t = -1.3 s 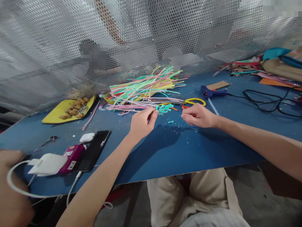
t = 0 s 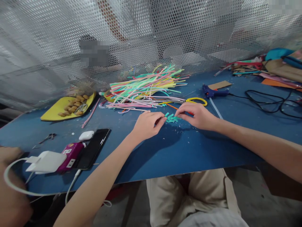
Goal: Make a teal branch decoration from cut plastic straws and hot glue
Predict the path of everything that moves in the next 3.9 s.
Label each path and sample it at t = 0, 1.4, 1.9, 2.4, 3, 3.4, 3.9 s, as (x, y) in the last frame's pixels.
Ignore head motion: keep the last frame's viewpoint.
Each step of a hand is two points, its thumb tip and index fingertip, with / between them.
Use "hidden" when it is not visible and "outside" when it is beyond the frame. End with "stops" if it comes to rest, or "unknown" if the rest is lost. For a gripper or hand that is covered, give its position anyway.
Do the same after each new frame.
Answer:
teal straw branch decoration: (172, 119) (170, 114) (172, 110) (160, 97) (176, 135) stops
left hand: (165, 119)/(163, 121) (164, 116)/(162, 119) (164, 117)/(165, 114) (152, 106)/(154, 108) (165, 129)/(162, 129) (146, 108)/(147, 106) (147, 95)/(145, 97)
right hand: (179, 116)/(176, 118) (179, 114)/(179, 116) (181, 108)/(182, 112) (177, 127)/(168, 124) (183, 121)/(176, 118) stops

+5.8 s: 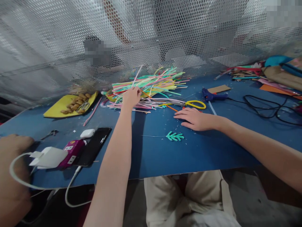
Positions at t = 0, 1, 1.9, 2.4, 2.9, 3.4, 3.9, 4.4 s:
light green straw: hidden (162, 66) (194, 80) (191, 79) (198, 87) (190, 89) stops
left hand: (140, 93)/(140, 92) (132, 54)/(127, 54) (152, 94)/(151, 97) (159, 97)/(160, 94) (159, 99)/(162, 94) (150, 94)/(154, 93) (156, 85)/(153, 87) (156, 57)/(155, 63)
right hand: (182, 124)/(174, 119) (180, 115)/(172, 107) (218, 76)/(212, 78) (207, 83)/(205, 82) (194, 99)/(194, 99) (188, 105)/(189, 102) (186, 105)/(186, 103) (188, 101)/(184, 100)

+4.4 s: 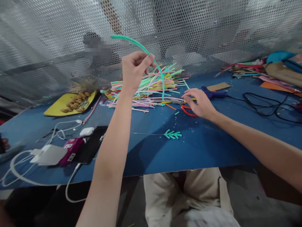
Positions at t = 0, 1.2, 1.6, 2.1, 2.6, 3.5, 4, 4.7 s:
red and yellow scissors: (185, 104) (185, 104) (185, 104) (185, 104) (185, 104) (197, 89) (178, 110) (176, 115)
long teal straw: (147, 51) (169, 73) (153, 104) (182, 95) (141, 107) (133, 118) (145, 111) (161, 102)
left hand: (153, 55)/(152, 60) (152, 70)/(151, 74) (184, 92)/(185, 89) (175, 94)/(172, 97) (164, 82)/(162, 87) (160, 82)/(160, 89) (150, 95)/(152, 96) (160, 106)/(161, 109)
right hand: (185, 99)/(182, 98) (186, 96)/(185, 98) (182, 103)/(177, 104) (187, 99)/(183, 98) (187, 110)/(186, 102) (188, 99)/(194, 104) (174, 117)/(182, 125) (171, 128)/(181, 126)

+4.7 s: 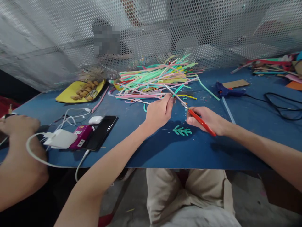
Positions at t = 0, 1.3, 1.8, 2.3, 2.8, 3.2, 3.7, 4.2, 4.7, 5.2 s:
red and yellow scissors: (190, 110) (189, 112) (189, 112) (187, 111) (186, 111) (194, 99) (194, 102) (190, 106) (191, 105) (201, 92)
long teal straw: (174, 95) (176, 98) (179, 98) (180, 96) (127, 103) (96, 107) (110, 106) (116, 107) (123, 104) (148, 105)
left hand: (172, 99)/(172, 103) (171, 104)/(173, 109) (174, 104)/(174, 105) (174, 103)/(174, 106) (173, 103)/(172, 106) (137, 92)/(132, 94) (142, 97)/(140, 96) (145, 100)/(146, 98) (149, 95)/(149, 92) (173, 120)/(174, 121)
right hand: (183, 123)/(193, 122) (185, 126)/(190, 123) (185, 126)/(193, 124) (182, 125)/(193, 123) (179, 121)/(191, 122) (186, 110)/(195, 111) (188, 108)/(198, 108) (187, 111)/(193, 110) (187, 111)/(193, 110) (193, 101)/(194, 101)

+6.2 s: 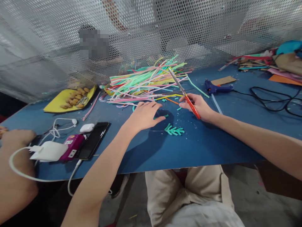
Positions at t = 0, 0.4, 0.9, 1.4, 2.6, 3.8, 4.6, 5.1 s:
red and yellow scissors: (186, 96) (183, 99) (184, 98) (185, 99) (182, 111) (180, 112) (181, 111) (193, 95)
left hand: (165, 117)/(162, 108) (166, 127)/(166, 126) (161, 130)/(162, 130) (167, 104)/(167, 101) (165, 104)/(156, 91) (162, 104)/(166, 109) (165, 102)/(169, 106) (166, 106)/(166, 106)
right hand: (180, 107)/(181, 103) (179, 108)/(180, 106) (179, 108)/(180, 105) (179, 107)/(184, 106) (175, 122)/(187, 119) (175, 122)/(184, 118) (172, 120)/(188, 119) (190, 102)/(196, 101)

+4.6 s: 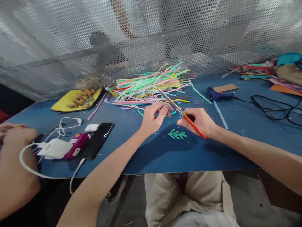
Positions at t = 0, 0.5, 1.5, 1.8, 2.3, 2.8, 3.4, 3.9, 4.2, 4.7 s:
red and yellow scissors: (184, 115) (196, 101) (197, 103) stops
short teal straw piece: (169, 106) (172, 108) (178, 120) (181, 123) (183, 128) (183, 131) stops
left hand: (169, 106)/(173, 110) (170, 110)/(170, 110) (177, 122)/(176, 123) (177, 123)/(176, 123) (177, 136)/(173, 133) (177, 136)/(174, 134) (170, 129)/(170, 132) (167, 116)/(166, 117) (168, 119)/(165, 117) (168, 119)/(165, 117)
right hand: (176, 123)/(191, 123) (192, 107)/(199, 106) (182, 120)/(180, 121) (184, 122)/(184, 124) (188, 127)/(188, 128) (186, 129)/(187, 132) (186, 128)/(190, 133) (186, 129)/(186, 130) stops

